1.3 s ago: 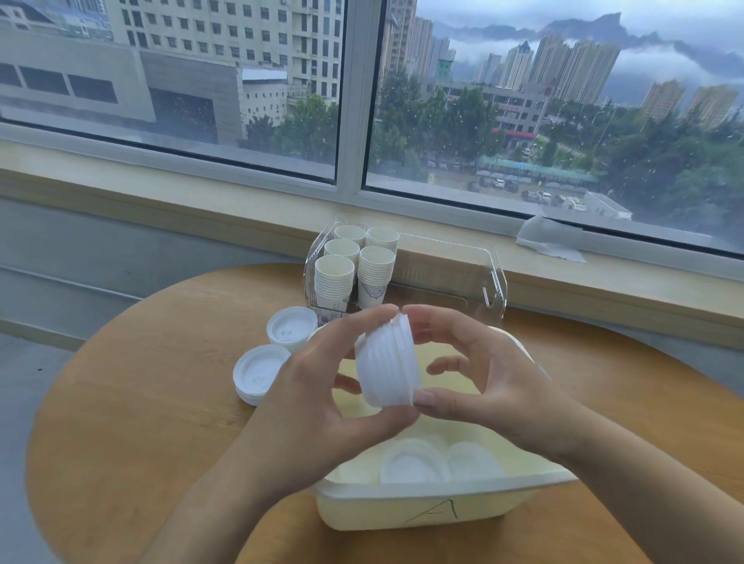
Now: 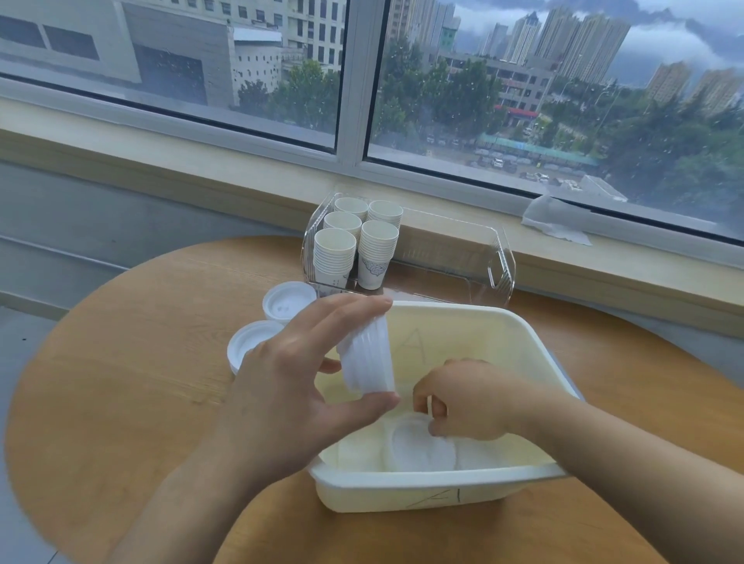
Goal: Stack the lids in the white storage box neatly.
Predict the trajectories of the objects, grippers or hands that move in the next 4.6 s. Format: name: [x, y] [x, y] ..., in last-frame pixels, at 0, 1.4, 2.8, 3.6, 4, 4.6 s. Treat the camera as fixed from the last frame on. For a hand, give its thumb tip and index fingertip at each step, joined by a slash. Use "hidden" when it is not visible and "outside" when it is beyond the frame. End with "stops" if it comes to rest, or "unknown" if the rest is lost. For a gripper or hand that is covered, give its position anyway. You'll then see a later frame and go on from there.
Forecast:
stack of white lids: [366, 352] [399, 359] [383, 355] [374, 353] [379, 350] [397, 358]
white plastic lid: [421, 444] [444, 353] hidden hidden hidden hidden
white plastic lid: hidden [438, 426] [423, 415] [424, 408] [439, 336] [424, 355]
left hand: [395, 402]/[393, 304] [419, 414]/[434, 317] [406, 412]/[415, 316] [402, 407]/[407, 310] [405, 404]/[408, 302] [424, 421]/[437, 312]
right hand: [432, 420]/[418, 408] [450, 398]/[439, 307] [433, 456]/[391, 379] [424, 441]/[390, 364] [449, 389]/[430, 296] [431, 406]/[413, 307]

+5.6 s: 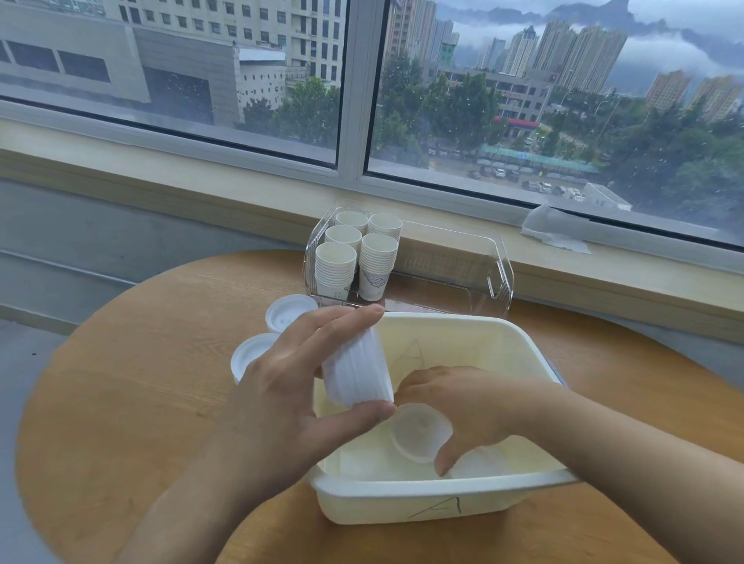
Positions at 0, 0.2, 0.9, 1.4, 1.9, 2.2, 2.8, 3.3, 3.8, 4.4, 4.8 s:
stack of white lids: [357, 366] [356, 366] [378, 367] [395, 372] [364, 361] [361, 365] [359, 363] [363, 364] [381, 371] [392, 363] [396, 368]
white plastic lid: [421, 431] [421, 431] [429, 351] [442, 372] hidden hidden hidden hidden hidden hidden hidden
white plastic lid: hidden hidden [421, 434] [421, 434] [421, 434] [421, 434] [416, 432] [423, 361] [412, 370] hidden hidden
left hand: [390, 415]/[383, 314] [389, 413]/[379, 313] [412, 417]/[410, 319] [442, 440]/[436, 317] [402, 417]/[398, 313] [395, 418]/[391, 309] [392, 417]/[385, 312] [394, 419]/[392, 313] [413, 435]/[420, 319] [418, 410]/[427, 322] [421, 419]/[434, 330]
right hand: [437, 469]/[388, 400] [432, 467]/[386, 403] [435, 396]/[418, 308] [423, 413]/[407, 316] [421, 445]/[389, 365] [428, 468]/[383, 401] [422, 461]/[385, 403] [433, 401]/[420, 320] [418, 411]/[404, 321] [451, 428]/[425, 365] [471, 450]/[434, 423]

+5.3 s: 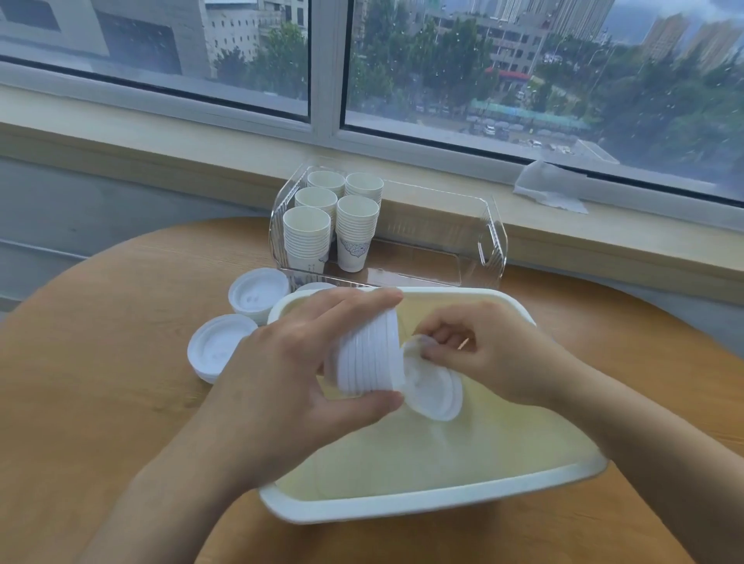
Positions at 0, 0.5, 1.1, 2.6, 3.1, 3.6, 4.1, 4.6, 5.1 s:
stack of white lids: [366, 352] [368, 331] [376, 357] [363, 364] [354, 406] [333, 396] stops
white plastic lid: [430, 378] [414, 311] [421, 346] hidden hidden hidden hidden hidden hidden
stack of white lids: [221, 347] [221, 347] [221, 347] [221, 347] [221, 347] [221, 347] [218, 348] [245, 348] [235, 272]
left hand: [401, 407]/[409, 302] [419, 400]/[406, 268] [436, 439]/[420, 274] [296, 375]/[294, 309] [271, 396]/[270, 321] [269, 395]/[271, 319] [205, 353]/[200, 305] [260, 375]/[218, 309] [264, 313]/[190, 218]
right hand: [423, 349]/[420, 346] [428, 303]/[433, 276] [434, 356]/[415, 274] [378, 377]/[371, 332] [370, 424]/[357, 382] [329, 417]/[327, 366] [334, 318]/[336, 305] [289, 319]/[274, 297] [296, 275]/[284, 237]

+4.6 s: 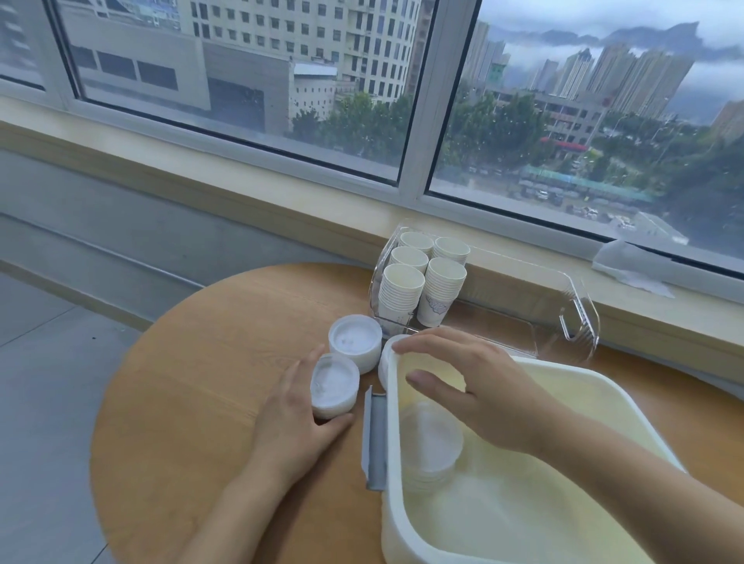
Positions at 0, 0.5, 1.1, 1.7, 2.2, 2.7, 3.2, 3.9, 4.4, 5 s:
stack of white lids: [332, 386] [358, 320] [474, 363] [509, 423] [489, 451] [488, 453] [488, 457] [487, 457] [547, 478] [547, 478]
stack of white lids: [392, 355] [392, 355] [392, 355] [392, 355] [392, 355] [392, 355] [392, 355] [392, 355] [392, 355] [417, 369]
left hand: [352, 416]/[323, 347] [391, 362]/[344, 274] [526, 454]/[480, 314] [442, 429]/[433, 351] [433, 420]/[419, 357] [430, 419]/[420, 357] [436, 422]/[423, 358] [431, 415]/[421, 357] [476, 379]/[468, 349] [436, 393]/[398, 338]
right hand: [410, 371]/[392, 348] [436, 336]/[420, 299] [537, 379]/[502, 346] [546, 431]/[528, 416] [511, 471]/[500, 444] [490, 474]/[483, 425] [479, 468]/[469, 398] [479, 469]/[445, 416] [514, 352]/[495, 328] [457, 344]/[454, 317]

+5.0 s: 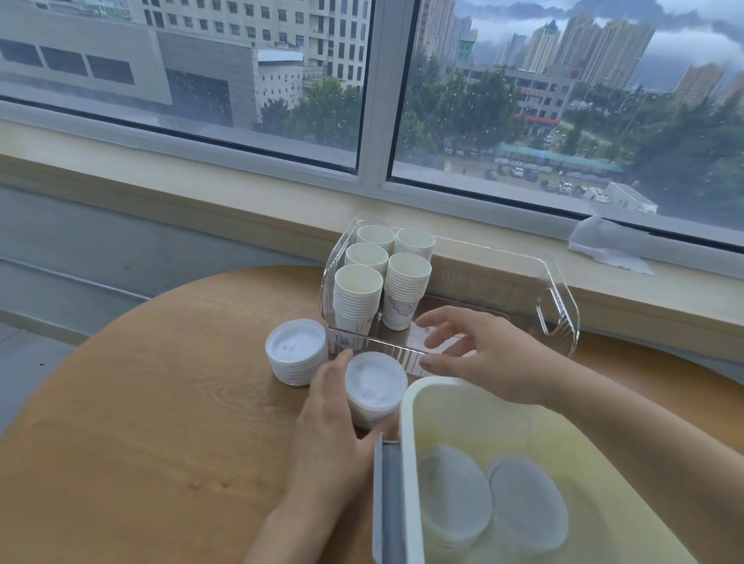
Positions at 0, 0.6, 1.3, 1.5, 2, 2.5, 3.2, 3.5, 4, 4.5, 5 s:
stack of white lids: [375, 390] [376, 352] [502, 376] [554, 462] outside outside outside stops
stack of white lids: [296, 351] [296, 351] [296, 351] [296, 351] [296, 351] [296, 351] [296, 351] [296, 351] [296, 351] [303, 348] [338, 345]
left hand: [399, 416]/[353, 352] [405, 388]/[353, 317] [546, 468]/[449, 297] [580, 563]/[505, 375] outside/[486, 468] outside/[462, 469] outside/[461, 471] outside/[459, 473] [347, 437]/[332, 376] [326, 383]/[283, 311] [361, 390]/[310, 298]
right hand: [418, 357]/[414, 325] [425, 329]/[412, 302] [565, 382]/[518, 280] [620, 479]/[557, 392] outside/[552, 503] outside/[524, 559] outside/[511, 560] outside/[503, 561] [493, 454]/[455, 395] [428, 426]/[398, 385] [435, 383]/[408, 343]

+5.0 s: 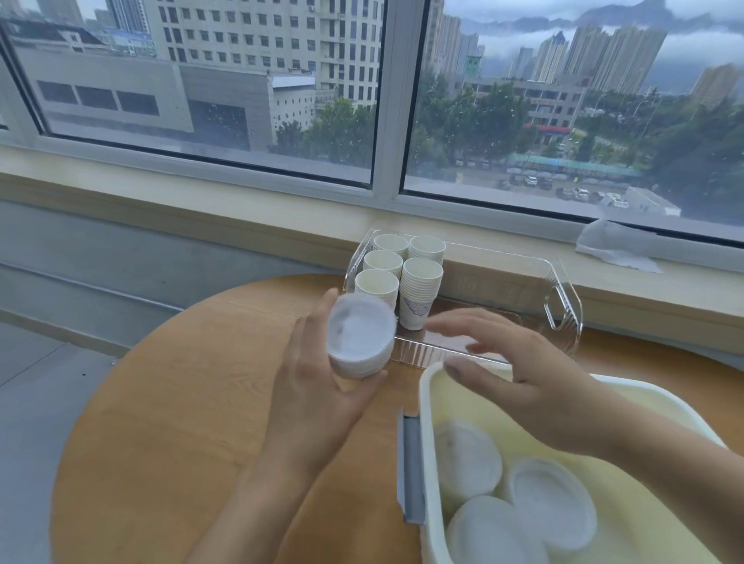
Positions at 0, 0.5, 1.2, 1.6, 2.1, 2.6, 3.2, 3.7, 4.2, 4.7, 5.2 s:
white storage box marked A: [575, 477] [575, 477] [575, 477] [575, 477] [575, 477] [575, 477] [601, 521] [741, 501] [728, 430] [675, 366] [646, 333]
stack of white lids: [360, 335] [515, 362] [652, 554] [609, 555] [610, 560] outside outside outside outside hidden hidden
left hand: [382, 374]/[336, 295] [577, 438]/[482, 287] [539, 525]/[514, 401] [536, 528]/[513, 409] [538, 534]/[514, 411] [544, 519]/[508, 403] outside/[488, 420] outside/[620, 376] [724, 439]/[646, 333] [671, 356]/[626, 293] [640, 325]/[595, 264]
right hand: [444, 357]/[421, 328] [578, 372]/[531, 298] [694, 552]/[638, 543] [660, 551]/[597, 544] [643, 555]/[597, 547] outside/[559, 541] outside/[713, 549] outside outside outside outside

